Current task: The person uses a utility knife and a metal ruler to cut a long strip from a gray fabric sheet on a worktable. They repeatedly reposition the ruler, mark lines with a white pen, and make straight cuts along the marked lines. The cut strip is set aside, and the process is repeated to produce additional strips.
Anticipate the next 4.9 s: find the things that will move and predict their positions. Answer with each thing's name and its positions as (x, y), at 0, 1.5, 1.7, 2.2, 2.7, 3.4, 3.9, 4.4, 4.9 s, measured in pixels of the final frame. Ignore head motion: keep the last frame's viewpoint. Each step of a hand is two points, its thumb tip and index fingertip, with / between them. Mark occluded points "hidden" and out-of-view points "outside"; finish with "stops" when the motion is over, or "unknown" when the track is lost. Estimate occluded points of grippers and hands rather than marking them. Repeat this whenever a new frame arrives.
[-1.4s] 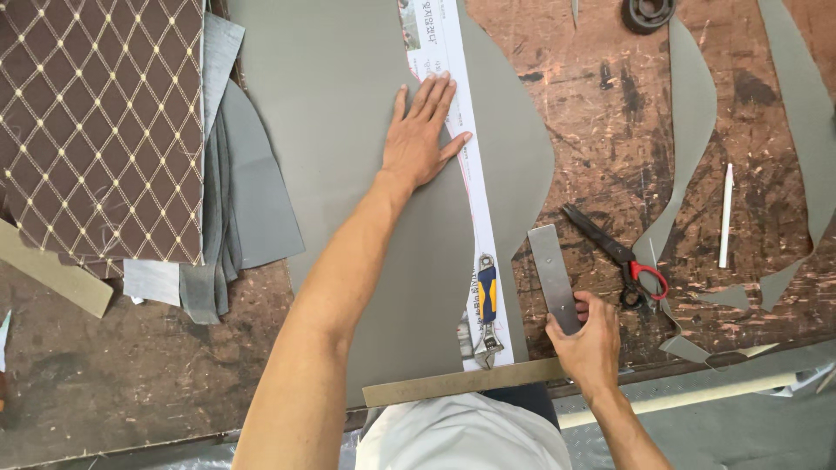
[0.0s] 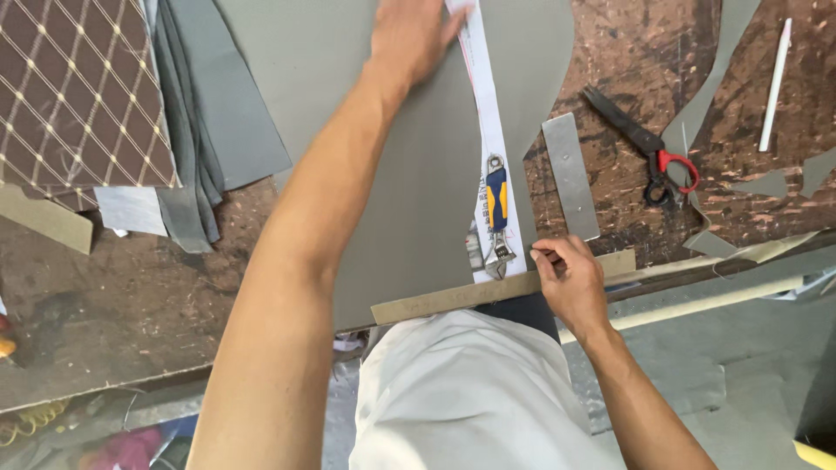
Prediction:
blue and yellow adjustable wrench: (498, 215) (527, 195) (644, 147) outside outside stops
long white paper template with bold print: (481, 78) (483, 61) (483, 61) (483, 61) (483, 61) outside (166, 28) stops
newspaper template with green picture on back: outside outside outside outside outside outside (485, 163) (474, 61) (467, 73)
left hand: (464, 28)/outside (472, 249)/(487, 159) (483, 223)/(485, 147) (484, 181)/(480, 108) (494, 168)/(493, 107) (272, 42)/(251, 37) (459, 92)/(449, 87) outside outside
right hand: (533, 254)/(536, 244) (517, 200)/(531, 189) (634, 155)/(638, 152) outside outside (589, 112)/(613, 90) (515, 238)/(497, 246) (508, 212)/(488, 208) (493, 226)/(494, 213)

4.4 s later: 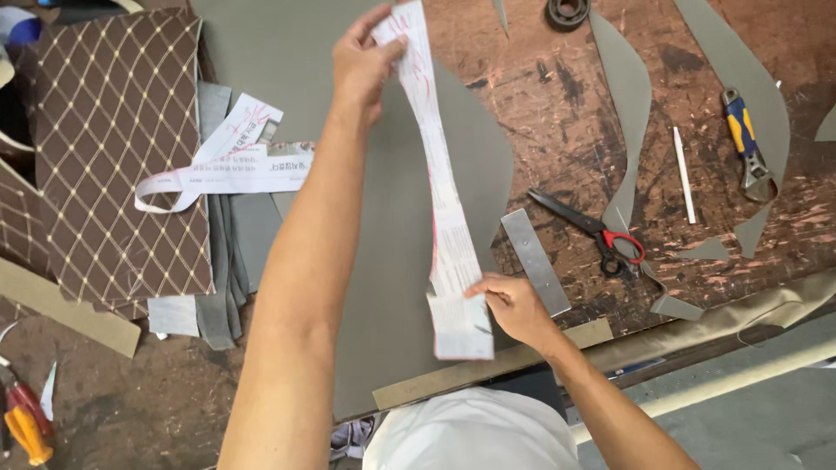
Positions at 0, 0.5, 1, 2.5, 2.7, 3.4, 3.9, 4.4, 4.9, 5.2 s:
newspaper template with green picture on back: (441, 183) (441, 189) (452, 210) (461, 233) (463, 236) (465, 245) stops
long tan straightedge strip: (494, 364) (494, 364) (494, 364) (494, 364) (494, 364) (518, 383) (658, 252) (629, 238) (633, 258) (633, 258)
left hand: (403, 47)/(389, 13) (401, 81)/(390, 46) (417, 145)/(395, 116) (482, 332)/(478, 283) (482, 339)/(479, 287) (481, 345)/(477, 290) (485, 356)/(481, 300) (489, 364)/(486, 306) (487, 363)/(485, 306) (483, 350)/(486, 305)
right hand: (487, 297)/(469, 295) (480, 310)/(480, 300) (477, 314)/(480, 300) (503, 340)/(520, 316) (504, 342)/(519, 315) (565, 390)/(547, 360) (658, 295)/(683, 276) (633, 278)/(658, 266) (510, 355)/(532, 348) (509, 356)/(534, 350)

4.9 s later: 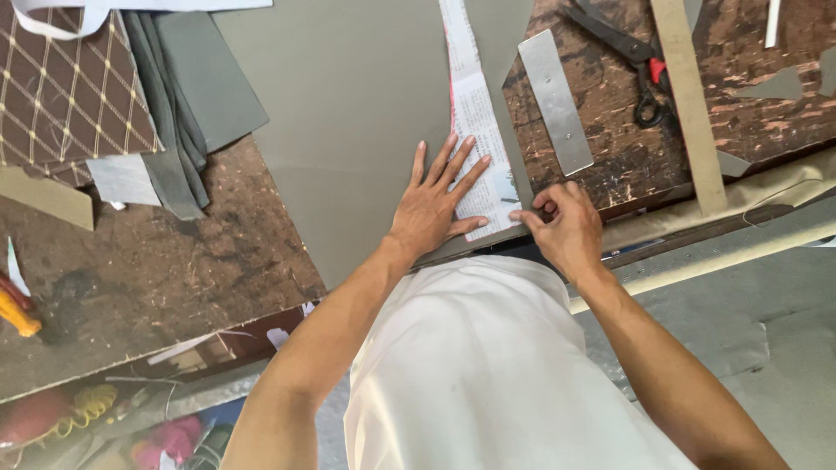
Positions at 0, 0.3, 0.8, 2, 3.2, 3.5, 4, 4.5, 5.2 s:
short flat metal ruler: (555, 103) (555, 103) (555, 103) (555, 103) (555, 103) (555, 103) (558, 102) (519, 191) (508, 190)
left hand: (487, 224)/(487, 159) (483, 211)/(489, 158) (484, 224)/(490, 158) (481, 227)/(486, 154) (475, 236)/(481, 152) (476, 235)/(481, 150) (477, 229)/(482, 145) (479, 226)/(468, 134) (480, 211)/(467, 138)
right hand: (512, 215)/(539, 207) (512, 218)/(540, 210) (513, 220)/(542, 211) (517, 216)/(541, 212) (517, 212)/(542, 213) (523, 205)/(544, 203) (552, 134)/(582, 113) (524, 213)/(532, 205) (506, 206)/(510, 160)

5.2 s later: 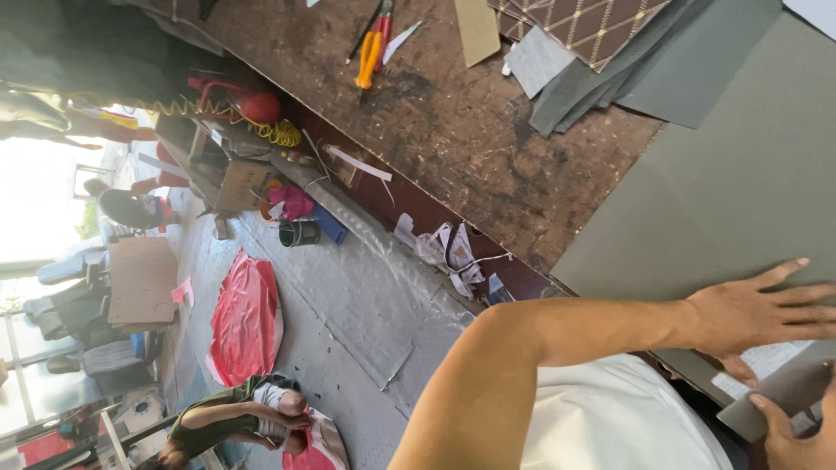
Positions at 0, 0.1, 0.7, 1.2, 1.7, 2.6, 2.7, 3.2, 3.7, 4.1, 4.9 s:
newspaper template with green picture on back: (764, 362) (764, 362) (764, 362) (764, 362) outside outside outside outside outside outside outside
short flat metal ruler: (781, 392) (777, 394) (818, 398) (820, 400) (825, 402) (834, 401) stops
left hand: (755, 386)/outside (789, 385)/outside outside outside outside outside outside outside outside outside outside
right hand: (751, 394)/(822, 374) (752, 402)/(827, 373) (754, 410)/outside (753, 415)/outside (757, 415)/outside (813, 447)/(828, 448) (814, 460)/(828, 462) (796, 464)/(807, 465) (788, 439)/(815, 449) (781, 441)/(807, 449) outside

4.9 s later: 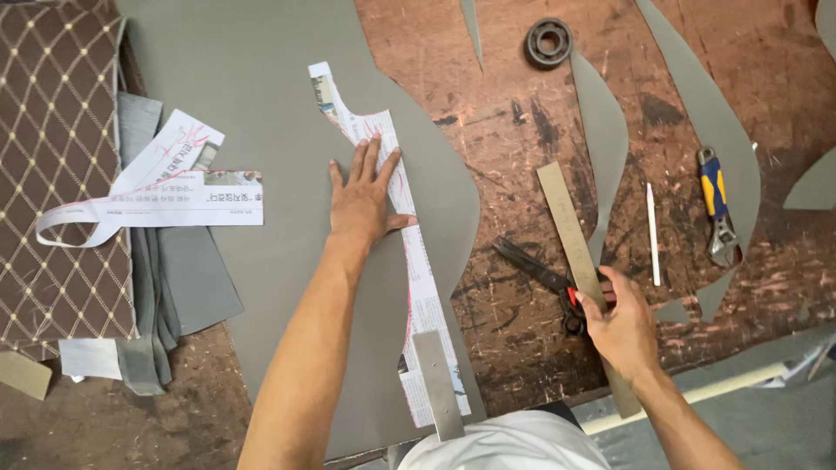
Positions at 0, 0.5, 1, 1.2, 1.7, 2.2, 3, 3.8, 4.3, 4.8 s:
blue and yellow adjustable wrench: (716, 205) (716, 205) (710, 228) (703, 221) (428, 254) (414, 249) stops
long tan straightedge strip: (588, 287) (601, 237) stops
round metal ball bearing: (549, 43) (549, 43) (549, 43) (549, 43) (549, 43) (549, 43) (538, 32) (390, 122) stops
white marking pen: (653, 234) (653, 234) (653, 234) (653, 234) (653, 234) (653, 234) (653, 234) (649, 210) (658, 235) (578, 177)
left hand: (413, 230)/(396, 150) (415, 229)/(397, 150) (420, 221)/(400, 143) (422, 221)/(402, 142) (417, 202)/(402, 144) (402, 180)/(404, 144) (404, 180)/(404, 145) (397, 185)/(372, 143) (369, 143)/(350, 113) (349, 114)/(333, 96)
right hand: (579, 296)/(603, 267) (678, 245)/(689, 235) (683, 234)/(695, 221) (678, 245)/(689, 232) (440, 280)/(455, 274) (477, 206)/(478, 195) (526, 52)/(563, 18) (626, 207)/(654, 181) (648, 245)/(657, 235) unknown

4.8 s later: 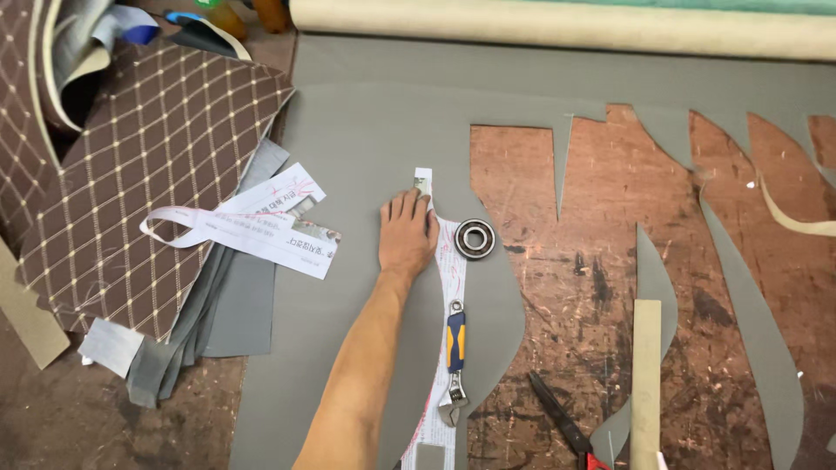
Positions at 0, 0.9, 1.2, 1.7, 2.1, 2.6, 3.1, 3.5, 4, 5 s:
long tan straightedge strip: (645, 396) (445, 158) (444, 162) stops
white marking pen: (619, 343) (473, 152) (483, 166) (478, 163) (478, 162) (477, 165) (476, 164) (477, 164) (476, 163) (451, 128)

